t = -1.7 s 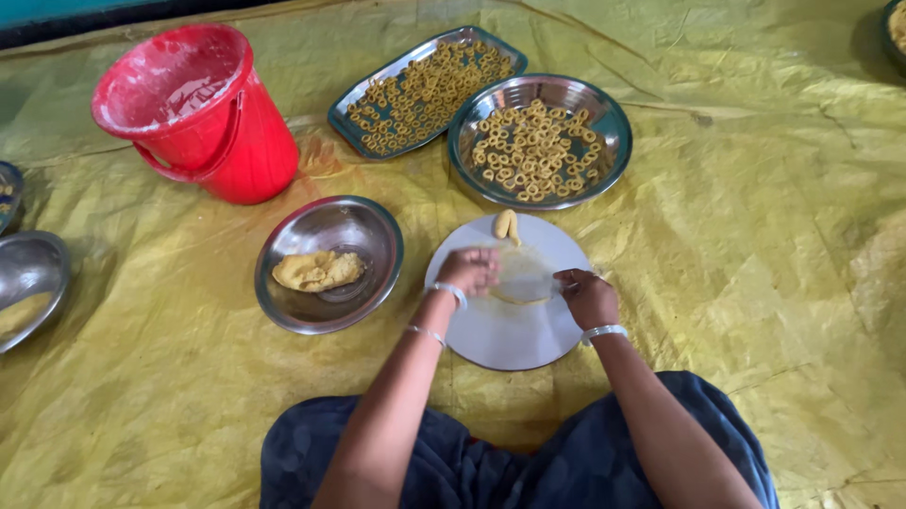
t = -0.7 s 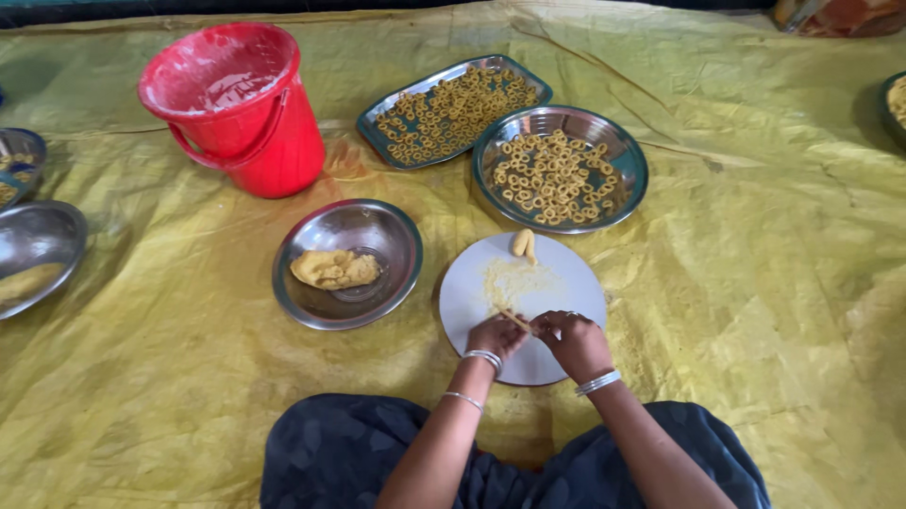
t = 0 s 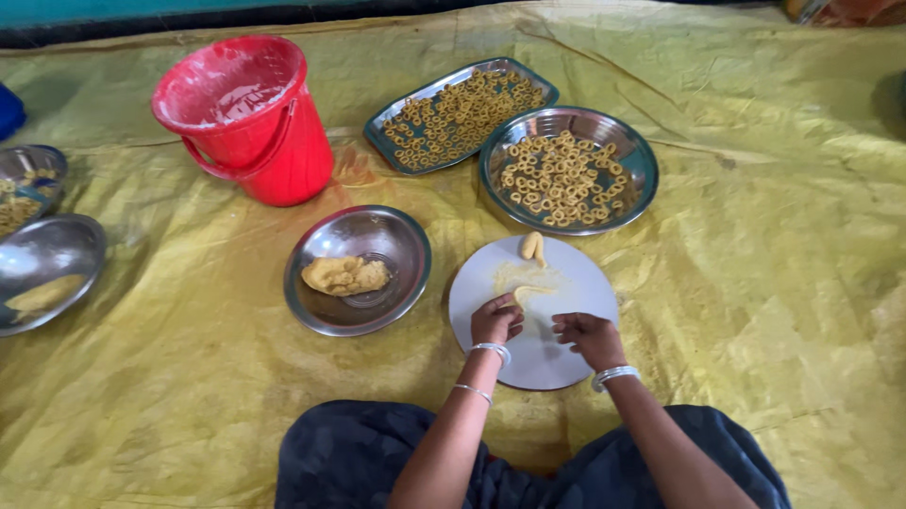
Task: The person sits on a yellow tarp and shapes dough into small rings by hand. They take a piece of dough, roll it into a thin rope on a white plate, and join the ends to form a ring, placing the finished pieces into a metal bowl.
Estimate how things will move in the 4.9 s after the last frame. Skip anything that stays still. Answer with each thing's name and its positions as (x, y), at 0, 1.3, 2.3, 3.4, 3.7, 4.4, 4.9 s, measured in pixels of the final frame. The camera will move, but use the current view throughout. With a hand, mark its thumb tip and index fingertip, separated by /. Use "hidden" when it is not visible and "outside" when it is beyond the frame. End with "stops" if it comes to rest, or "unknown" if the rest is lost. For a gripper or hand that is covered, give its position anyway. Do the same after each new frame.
thin dough rope: (527, 290) (537, 309) (548, 306) (518, 306) (510, 306) (504, 305) (501, 311)
left hand: (515, 310)/(511, 296) (502, 311)/(520, 287) (478, 358)/(481, 287) (478, 357)/(478, 292) stops
right hand: (563, 330)/(555, 319) (566, 309)/(563, 311) (484, 338)/(507, 295) (491, 324)/(516, 283) (505, 351)/(533, 309) (507, 339)/(532, 299) (501, 345)/(529, 304)

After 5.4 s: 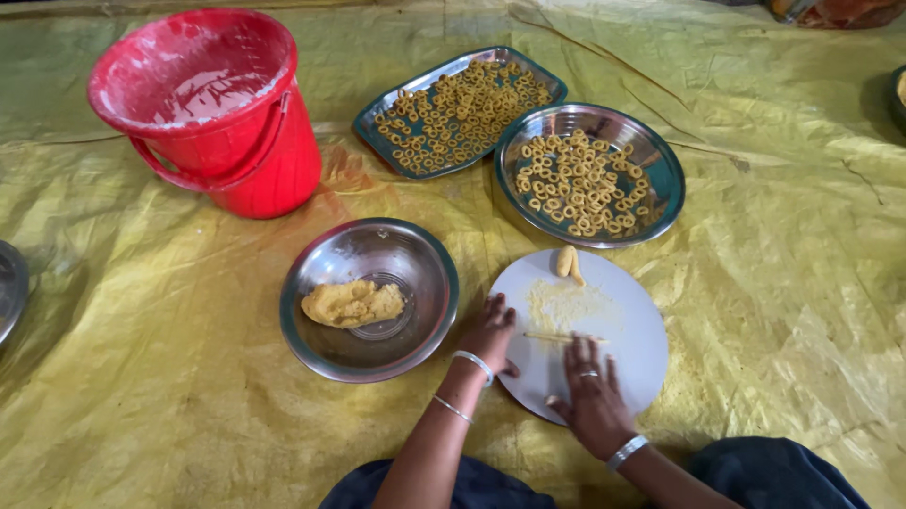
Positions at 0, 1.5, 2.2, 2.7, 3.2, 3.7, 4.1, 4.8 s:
thin dough rope: (561, 336) (590, 335) (573, 332) (561, 330) (563, 331) (560, 335) (562, 333) (557, 317)
left hand: (512, 375)/(509, 311) (496, 335)/(511, 311) (498, 337)/(510, 313) (499, 335)/(510, 312) (498, 335)/(510, 312) (497, 335)/(510, 312) (495, 335)/(508, 310) (567, 365)/(575, 366)
right hand: (547, 404)/(567, 346) (517, 374)/(539, 324) (534, 368)/(559, 322) (548, 374)/(577, 328) (557, 377)/(587, 328) (559, 385)/(587, 334) (553, 378)/(581, 328) (572, 314)/(572, 307)

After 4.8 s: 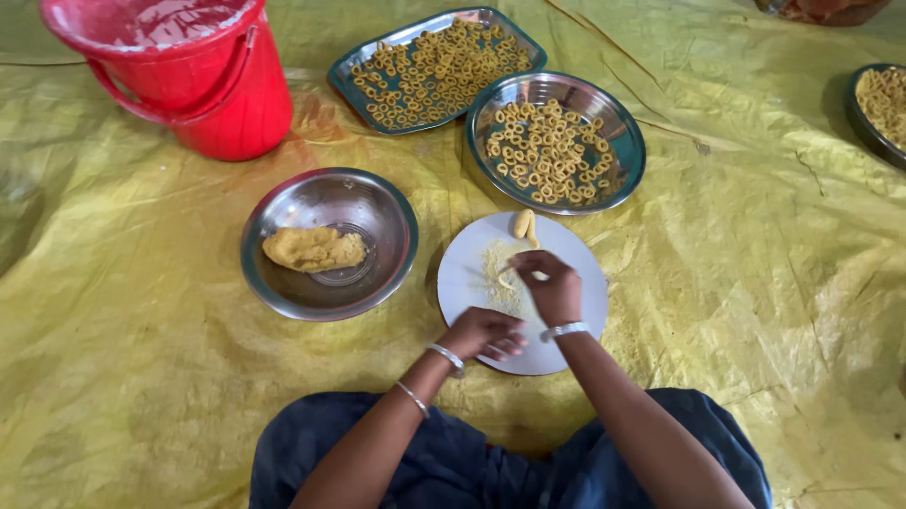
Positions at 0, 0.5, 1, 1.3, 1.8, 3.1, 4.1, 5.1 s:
thin dough rope: (504, 274) (557, 284) (554, 293) (556, 290) (557, 295) (558, 308) (561, 306) (557, 315)
small dough ring: hidden hidden hidden hidden hidden (551, 315) (545, 318) (548, 143)
left hand: (511, 320)/(519, 322) (530, 278)/(537, 275) (549, 277)/(546, 287) (550, 277)/(550, 283) (544, 283)/(545, 283) (552, 305)/(518, 278) (544, 303)/(537, 291) (551, 159)/(547, 135)
right hand: (517, 272)/(519, 266) (579, 285)/(577, 280) (562, 294)/(561, 284) (563, 296)/(565, 290) (561, 298)/(577, 286) (558, 317)/(552, 302) (561, 305)/(545, 309) (558, 294)/(545, 304)

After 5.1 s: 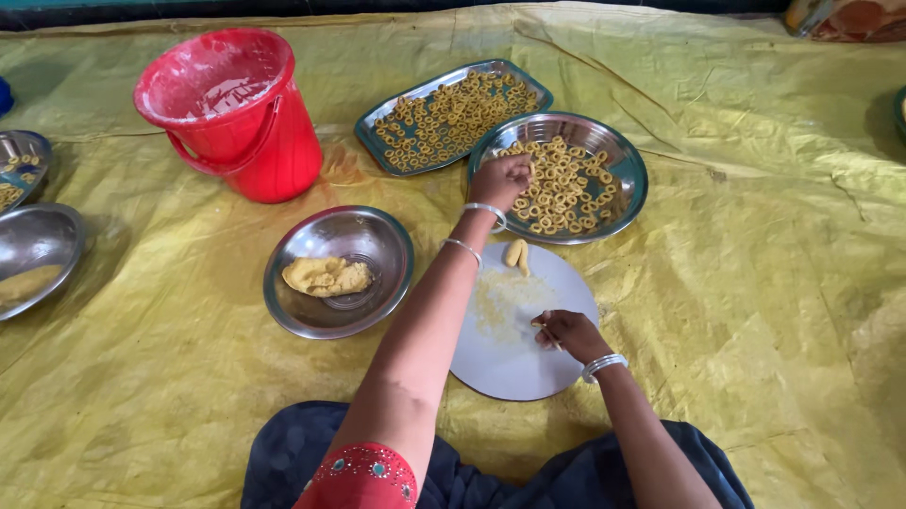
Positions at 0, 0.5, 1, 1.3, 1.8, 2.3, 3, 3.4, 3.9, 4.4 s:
thin dough rope: (546, 336) (547, 336) (548, 341) (543, 309) (534, 304) (535, 312) (526, 329) (524, 333) (521, 332) (505, 310)
small dough ring: (529, 170) (509, 258) hidden hidden hidden hidden hidden hidden hidden hidden
left hand: (532, 184)/(530, 162) (499, 249)/(508, 254) (514, 194)/(511, 187) (526, 327)/(527, 343) (518, 295)/(523, 295) (527, 300)/(531, 304) (526, 315)/(515, 285) (524, 320)/(524, 298) (518, 320)/(523, 321) (511, 291)/(512, 292)
right hand: (546, 315)/(536, 325) (542, 316)/(536, 326) (540, 318)/(535, 326) (546, 306)/(541, 301) (548, 303)/(548, 296) (538, 307)/(544, 298) (536, 321)/(529, 313) (542, 307)/(535, 311) (553, 313)/(541, 316) (583, 309)/(575, 299)

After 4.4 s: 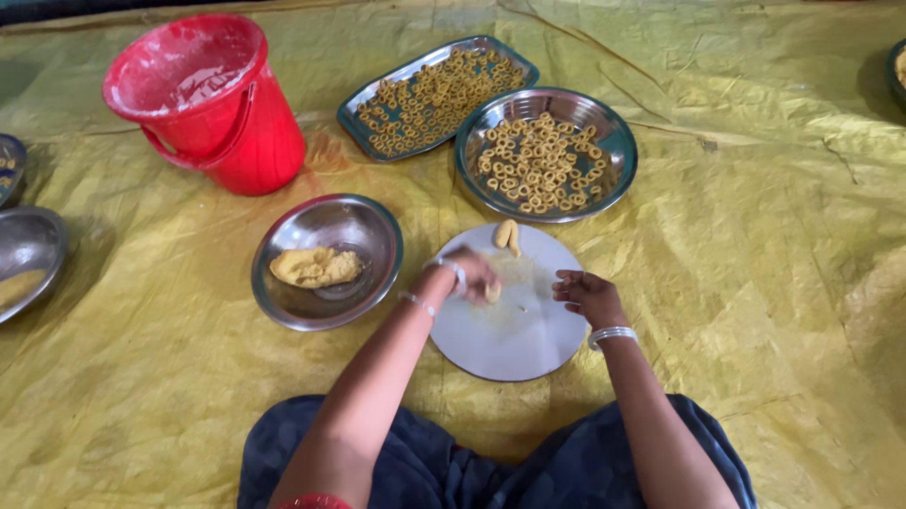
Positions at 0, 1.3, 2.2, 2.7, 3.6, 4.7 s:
thick bent dough piece: (507, 235) (502, 228) (495, 225) (503, 230) (509, 214) (513, 234)
left hand: (498, 272)/(498, 273) (452, 286)/(465, 279) (440, 281)/(453, 273) (437, 281)/(448, 277) (435, 283)/(446, 278) (452, 302)/(451, 261)
right hand: (570, 286)/(562, 276) (513, 246)/(520, 220) (516, 226)/(515, 217) (530, 233)/(513, 214) (526, 215)/(521, 204) (526, 269)/(569, 243)

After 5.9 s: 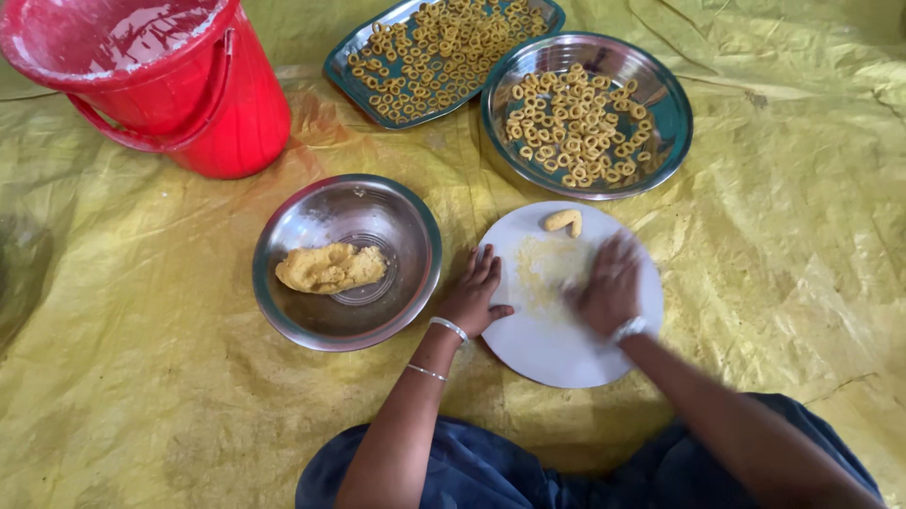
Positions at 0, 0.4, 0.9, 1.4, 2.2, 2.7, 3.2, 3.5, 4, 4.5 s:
thin dough rope: hidden hidden (590, 271) (586, 265) hidden hidden hidden hidden hidden (622, 269)
left hand: (513, 314)/(496, 259) (520, 301)/(487, 264) (498, 291)/(489, 275) (540, 292)/(494, 256) (502, 324)/(500, 265) (505, 308)/(497, 256) (507, 293)/(498, 250) (510, 289)/(496, 257) (517, 327)/(501, 249) (517, 331)/(501, 246)
right hand: (564, 289)/(610, 246) (574, 265)/(623, 228) (581, 287)/(617, 245) (582, 280)/(621, 239) (552, 332)/(577, 272) (563, 322)/(582, 265) (571, 304)/(594, 251) (544, 343)/(555, 287) (551, 320)/(572, 267) (654, 252)/(660, 239)

